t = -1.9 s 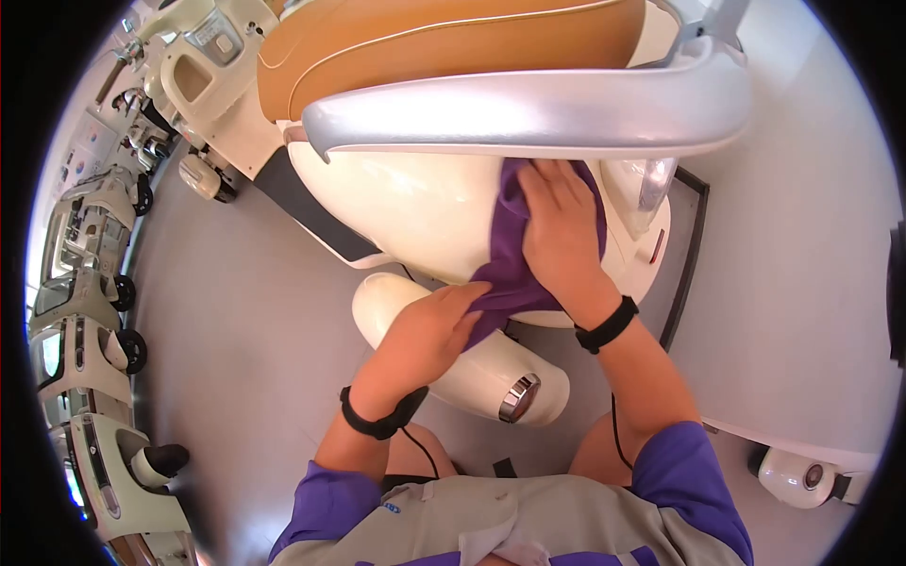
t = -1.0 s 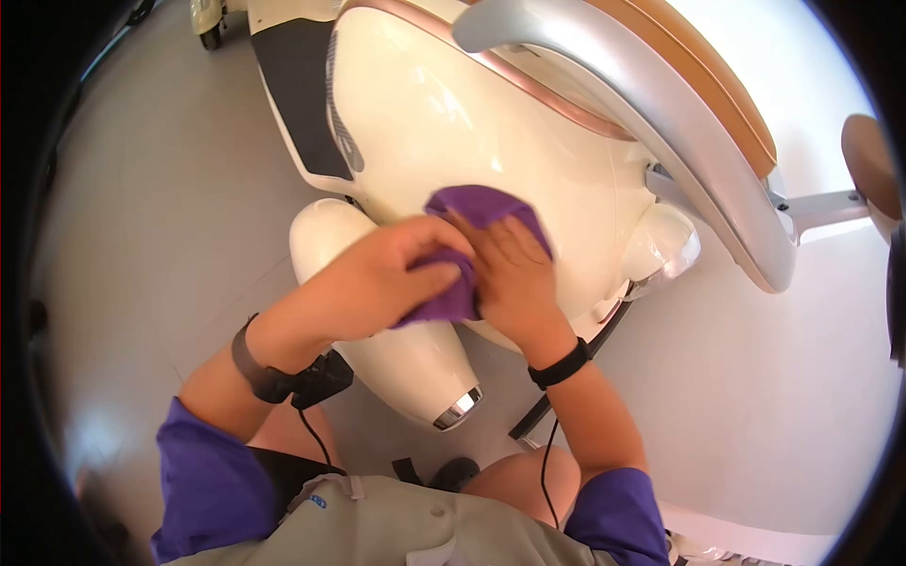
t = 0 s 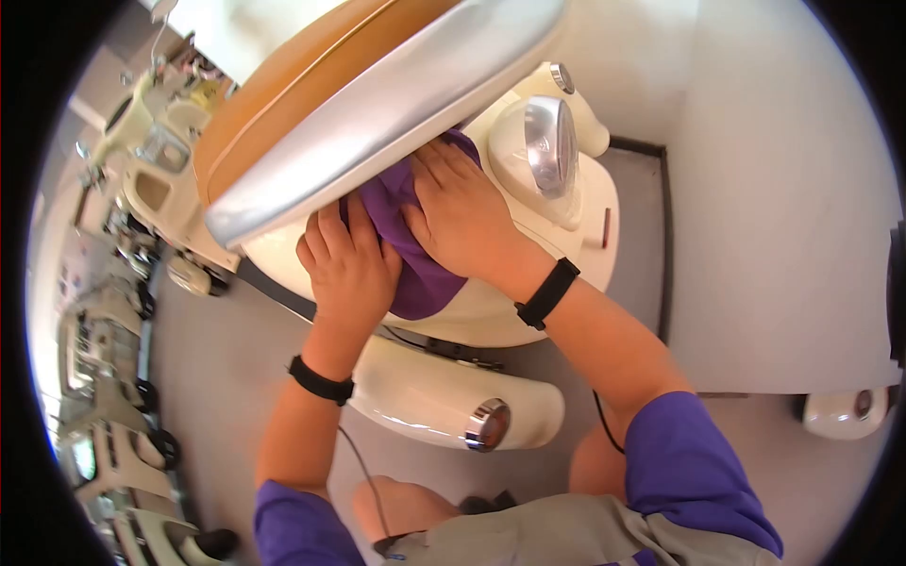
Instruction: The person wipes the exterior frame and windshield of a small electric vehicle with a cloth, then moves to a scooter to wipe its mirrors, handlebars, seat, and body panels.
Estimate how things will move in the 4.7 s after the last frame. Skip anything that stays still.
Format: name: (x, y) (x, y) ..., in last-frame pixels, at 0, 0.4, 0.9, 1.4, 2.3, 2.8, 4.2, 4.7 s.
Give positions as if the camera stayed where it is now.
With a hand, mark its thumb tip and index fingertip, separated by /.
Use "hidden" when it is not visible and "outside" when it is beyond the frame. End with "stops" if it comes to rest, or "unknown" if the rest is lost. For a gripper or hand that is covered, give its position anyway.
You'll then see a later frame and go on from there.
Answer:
purple cleaning cloth: (403, 229) (468, 245) (538, 280) (555, 305) (598, 259) (603, 208) (372, 280) (319, 285)
left hand: (387, 231)/(354, 189) (458, 288)/(437, 223) (508, 299)/(520, 265) (524, 315)/(542, 295) (585, 280)/(580, 260) (603, 240)/(602, 230) (338, 309)/(312, 279) (322, 305)/(300, 285)
right hand: (409, 209)/(416, 160) (489, 263)/(486, 212) (555, 291)/(565, 251) (571, 319)/(570, 301) (622, 225)/(630, 211) (589, 161)/(579, 154) (420, 266)/(396, 229) (368, 317)/(340, 303)

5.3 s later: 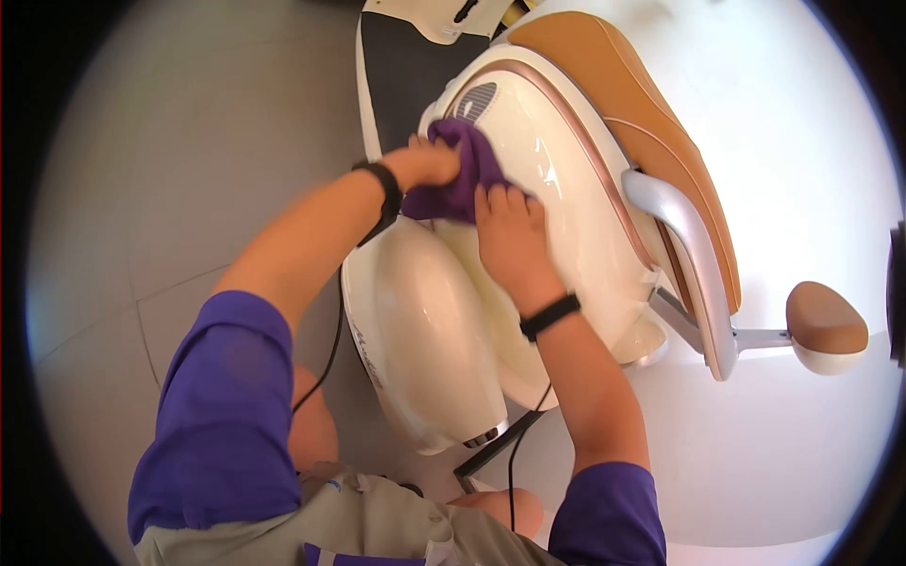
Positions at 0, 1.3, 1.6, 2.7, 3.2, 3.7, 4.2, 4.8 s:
purple cleaning cloth: (464, 175) (525, 350) (506, 355) (472, 324) (496, 274) (472, 325) (434, 290) (474, 382)
left hand: (451, 162)/(454, 142) (528, 330)/(505, 312) (496, 300)/(459, 290) (445, 341)/(441, 323) (459, 212)/(471, 198) (446, 384)/(459, 364) (445, 252)/(442, 244) (491, 421)/(508, 387)
right hand: (491, 219)/(483, 187) (544, 382)/(535, 366) (558, 386)/(553, 372) (494, 376)/(495, 326) (550, 307)/(563, 294) (547, 408)/(556, 405) (496, 316)/(479, 279) (508, 463)/(512, 427)

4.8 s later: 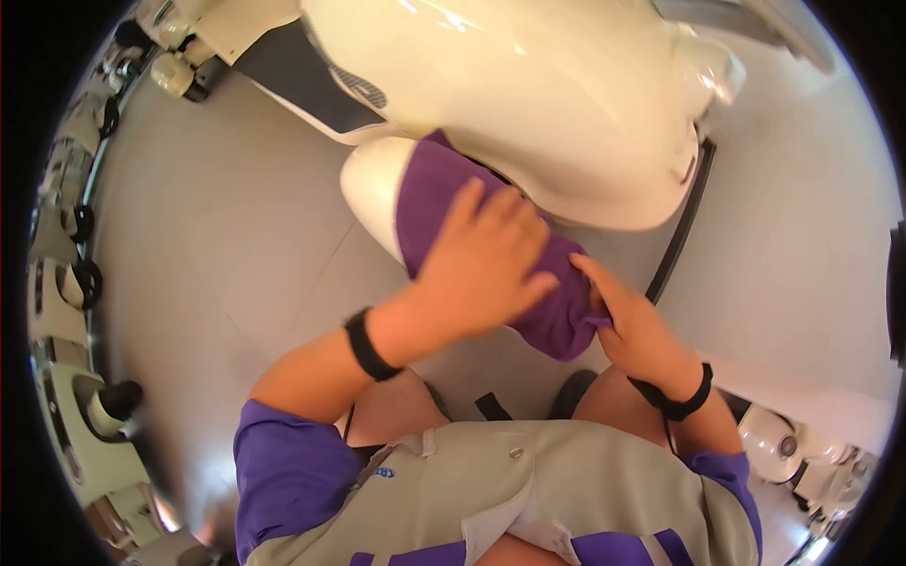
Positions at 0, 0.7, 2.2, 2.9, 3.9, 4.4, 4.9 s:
purple cleaning cloth: (488, 243) (542, 251) (512, 224) (565, 270) (568, 283) (533, 328) (504, 265)
left hand: (539, 278)/(539, 224) (567, 291)/(575, 249) (529, 284)/(530, 241) (563, 328)/(568, 314) (544, 347)/(555, 342) (493, 364)/(493, 362) (484, 290)/(502, 263)
right hand: (596, 324)/(575, 273) (630, 298)/(602, 274) (544, 305)/(542, 288) (593, 291)/(589, 286) (564, 287)/(575, 267) (510, 348)/(511, 331) (510, 292)/(529, 247)

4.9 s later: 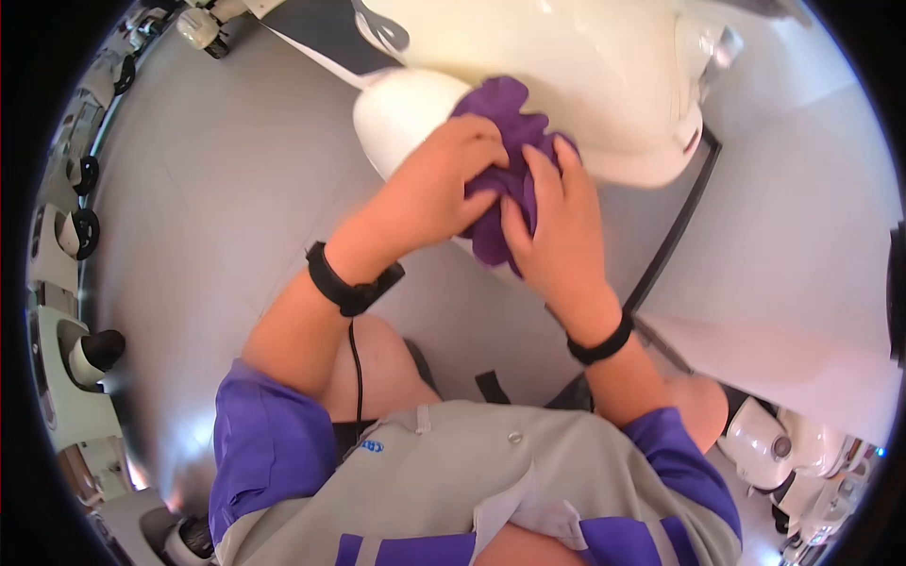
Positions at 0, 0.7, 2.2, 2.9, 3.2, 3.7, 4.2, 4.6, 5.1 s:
purple cleaning cloth: (510, 167) (471, 158) (490, 178) (488, 156) (563, 44) (631, 82) (619, 34) (747, 53) hidden
left hand: (487, 193)/(508, 161) (484, 156)/(480, 132) (506, 172)/(513, 129) (469, 149)/(468, 136) outside (622, 85)/(661, 77) (605, 28)/(631, 9) outside unknown
right hand: (512, 199)/(536, 148) (512, 210)/(533, 142) (522, 242)/(525, 161) (517, 215)/(504, 187) (637, 57)/(629, 37) (638, 115)/(657, 90) (645, 65)/(648, 38) (788, 120)/(794, 70) unknown

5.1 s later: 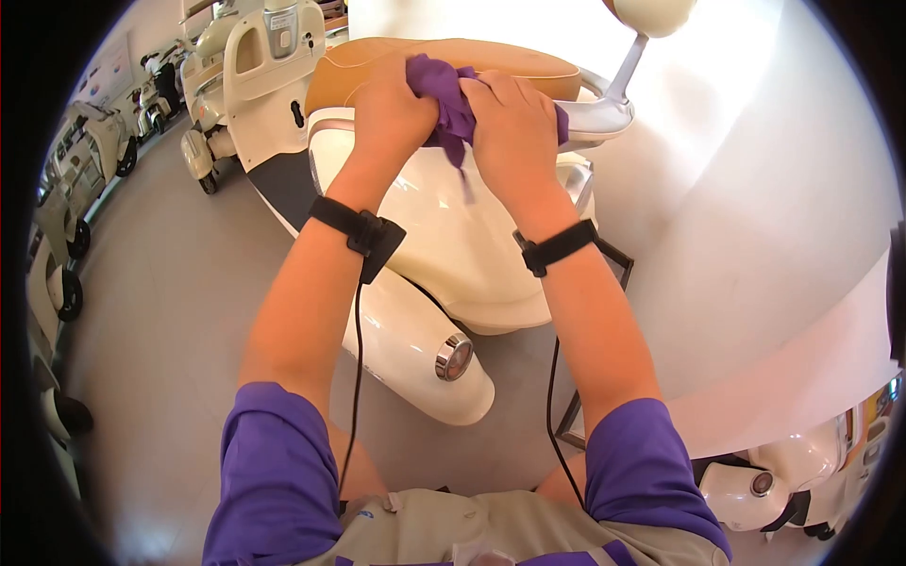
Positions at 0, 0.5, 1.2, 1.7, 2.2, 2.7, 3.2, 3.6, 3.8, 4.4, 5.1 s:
purple cleaning cloth: (450, 102) (569, 129) (498, 86) (401, 83) outside (372, 41) (500, 39) (505, 43) (439, 39) (425, 47) (400, 46)
left hand: (425, 90)/(425, 62) (558, 108)/(544, 95) (475, 93)/(467, 87) (392, 83)/(389, 77) outside (348, 47)/(357, 44) (467, 36)/(487, 34) (466, 34)/(485, 31) (421, 38)/(424, 43) (408, 46)/(414, 51) (382, 43)/(389, 48)
right hand: (475, 109)/(469, 88) (586, 104)/(578, 86) (502, 84)/(508, 74) (411, 87)/(421, 71) outside (378, 38)/(383, 33) (513, 52)/(521, 41) (517, 58)/(530, 55) (446, 38)/(451, 42) (447, 40)/(445, 48) (411, 42)/(410, 51)

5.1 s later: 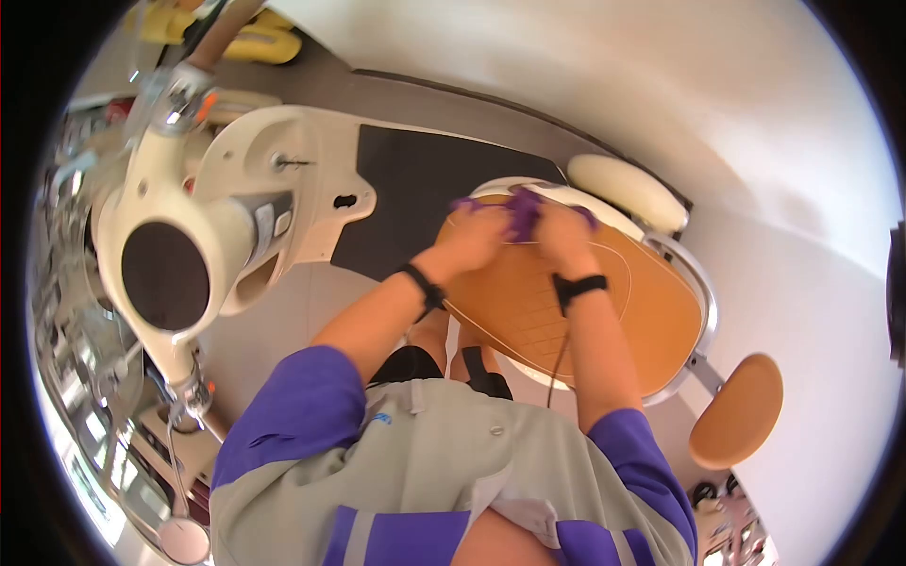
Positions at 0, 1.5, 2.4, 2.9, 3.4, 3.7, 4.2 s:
purple cleaning cloth: (522, 212) (270, 127) (315, 206) (294, 225) (297, 221) (290, 252) (266, 289)
left hand: (506, 237)/(508, 220) (303, 170)/(283, 150) (335, 226)/(335, 226) (292, 240)/(293, 232) (295, 246)/(294, 235) (288, 274)/(284, 260) (274, 317)/(274, 308)
right hand: (542, 214)/(538, 214) (275, 124)/(269, 107) (312, 198)/(307, 194) (291, 234)/(292, 216) (295, 230)/(295, 213) (279, 261)/(287, 240) (268, 306)/(266, 289)

